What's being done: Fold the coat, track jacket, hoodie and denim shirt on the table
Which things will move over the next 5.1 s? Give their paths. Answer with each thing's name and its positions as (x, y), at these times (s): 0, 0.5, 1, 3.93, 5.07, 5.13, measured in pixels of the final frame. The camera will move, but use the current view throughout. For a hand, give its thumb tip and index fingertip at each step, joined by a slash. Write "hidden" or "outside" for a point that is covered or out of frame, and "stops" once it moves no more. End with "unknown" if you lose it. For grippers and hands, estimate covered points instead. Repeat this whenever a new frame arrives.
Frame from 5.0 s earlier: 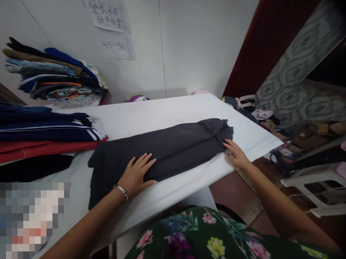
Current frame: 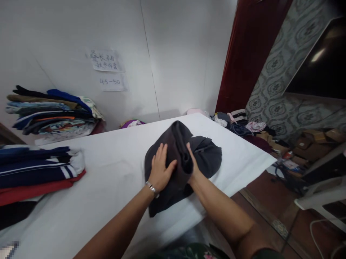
dark gray coat: (180, 164) (151, 177) (140, 183) (197, 159) stops
right hand: (180, 145)/(165, 147) (106, 193)/(115, 159) (171, 149)/(170, 144) (192, 188)/(181, 182) (211, 144)/(216, 142) (209, 143)/(213, 143)

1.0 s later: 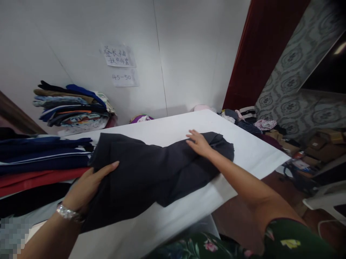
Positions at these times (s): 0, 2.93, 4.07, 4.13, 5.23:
dark gray coat: (159, 171) (209, 153) (209, 155) (208, 155) (179, 169)
left hand: (119, 161)/(119, 164) (200, 153)/(193, 145) (189, 152)/(188, 153) (185, 150)/(184, 150) (148, 146)/(148, 149)
right hand: (186, 142)/(184, 137) (211, 177)/(200, 172) (222, 139)/(227, 138) (220, 139)/(223, 138) (188, 140)/(191, 143)

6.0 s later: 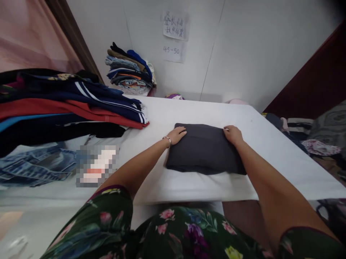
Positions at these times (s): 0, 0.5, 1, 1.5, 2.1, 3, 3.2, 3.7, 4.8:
left hand: (185, 133)/(186, 131) (175, 163)/(181, 149) (173, 166)/(181, 152) (181, 161)/(189, 155) (185, 159)/(199, 153) (192, 168)/(199, 155) (204, 146)/(204, 135) (187, 128)/(181, 126) (199, 134)/(195, 130)
right hand: (224, 130)/(223, 130) (233, 170)/(226, 156) (231, 172)/(224, 158) (214, 166)/(207, 156) (212, 168)/(201, 157) (213, 134)/(216, 132) (213, 134)/(216, 131) (217, 131)/(218, 134) (220, 131)/(220, 133)

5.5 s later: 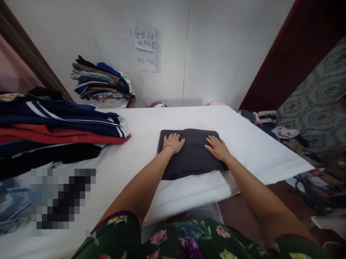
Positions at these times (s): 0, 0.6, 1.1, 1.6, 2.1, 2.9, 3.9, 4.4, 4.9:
dark gray coat: (191, 153) (190, 152) (191, 151) (191, 152) (192, 152) (192, 151) (187, 153) (187, 156) (188, 160)
left hand: (184, 139)/(180, 136) (168, 144)/(163, 144) (168, 151)/(172, 154) (165, 153)/(161, 148) (183, 172)/(186, 157) (180, 170)/(183, 172) (169, 151)/(167, 152) (171, 158)/(169, 154) (166, 154)/(166, 157)
right hand: (205, 146)/(205, 140) (233, 165)/(226, 163) (212, 167)/(207, 172) (201, 178)/(197, 179) (202, 172)/(202, 174) (203, 165)/(204, 165) (221, 151)/(217, 150) (213, 155)/(214, 154) (219, 154)/(216, 154)

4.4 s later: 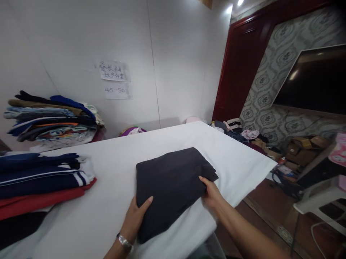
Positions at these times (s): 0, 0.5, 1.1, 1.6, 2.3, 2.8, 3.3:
dark gray coat: (172, 186) (173, 191) (177, 187) (220, 150) (233, 152) stops
left hand: (154, 197)/(150, 191) (146, 193)/(148, 195) (151, 183)/(156, 183) (202, 148)/(200, 147) (219, 155)/(213, 155) (221, 164)/(215, 162) (204, 173)/(201, 173)
right hand: (198, 177)/(199, 175) (203, 176)/(200, 176) (210, 170)/(208, 168) (243, 143)/(242, 142) (253, 149)/(262, 147) (222, 146)/(222, 143) (233, 151)/(233, 147)

